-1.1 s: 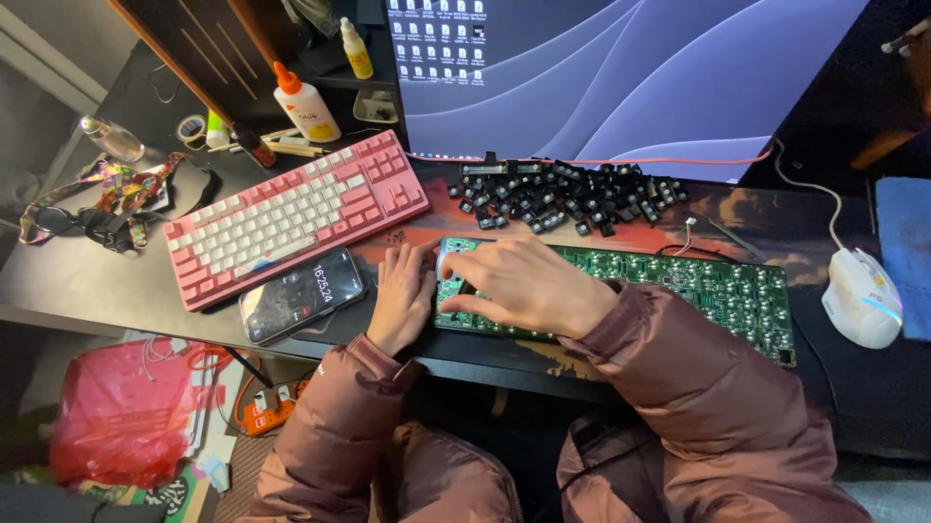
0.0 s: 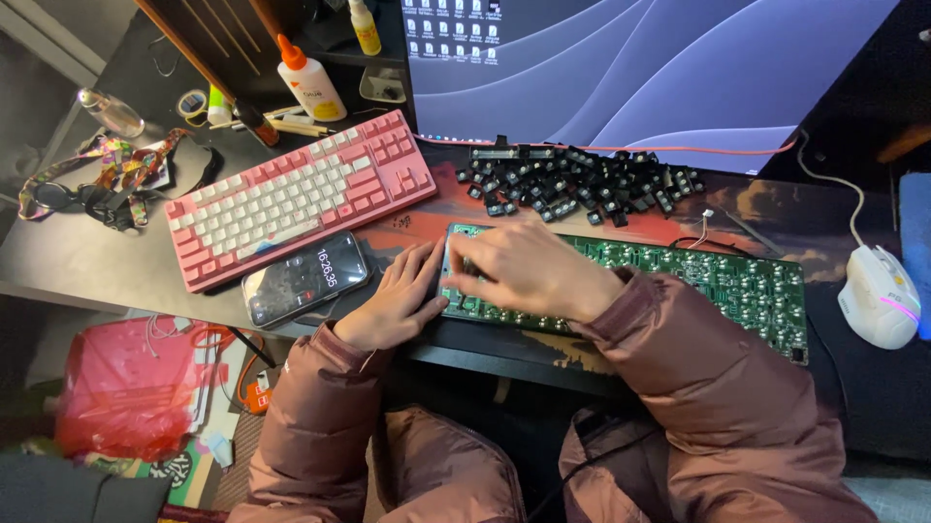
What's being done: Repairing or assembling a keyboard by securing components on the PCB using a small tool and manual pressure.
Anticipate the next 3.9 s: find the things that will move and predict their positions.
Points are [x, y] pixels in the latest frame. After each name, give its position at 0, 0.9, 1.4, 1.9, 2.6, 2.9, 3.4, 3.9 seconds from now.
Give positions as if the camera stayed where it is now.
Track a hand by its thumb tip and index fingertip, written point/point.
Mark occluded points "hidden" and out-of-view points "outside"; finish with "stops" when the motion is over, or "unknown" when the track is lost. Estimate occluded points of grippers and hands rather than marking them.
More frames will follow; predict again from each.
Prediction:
small black-handled screwdriver: hidden [464, 242] [466, 244] [468, 242] [492, 209] [485, 215] [484, 211] [488, 218]
right hand: [446, 280]/[457, 265] [444, 250]/[444, 230] [444, 251]/[443, 220] [454, 247]/[445, 210] [483, 193]/[492, 200] [473, 202]/[485, 211] [474, 210]/[471, 190] [476, 217]/[477, 189]

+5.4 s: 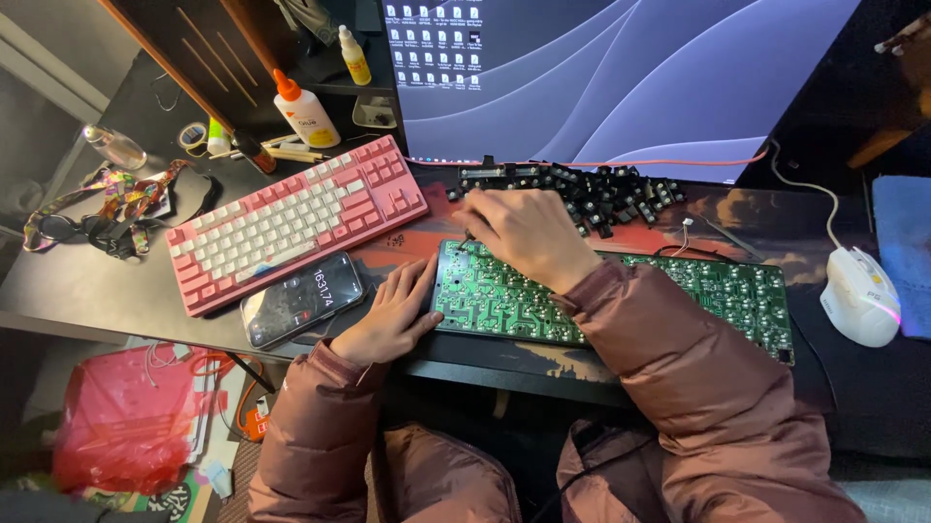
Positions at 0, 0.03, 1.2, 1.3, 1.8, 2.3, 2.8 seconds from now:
small black-handled screwdriver: [470, 227] [469, 222] [804, 202] [755, 212] [744, 220] stops
left hand: [442, 313]/[438, 257] [442, 313]/[438, 256] [468, 332]/[453, 245] [476, 343]/[466, 248] [477, 343]/[463, 245] [473, 341]/[460, 244] [493, 337]/[494, 271]
right hand: [461, 220]/[470, 208] [460, 223]/[456, 198] [779, 199]/[778, 197] [772, 222]/[774, 213] [773, 260]/[779, 292] [705, 370]/[764, 276] [727, 372]/[774, 281]

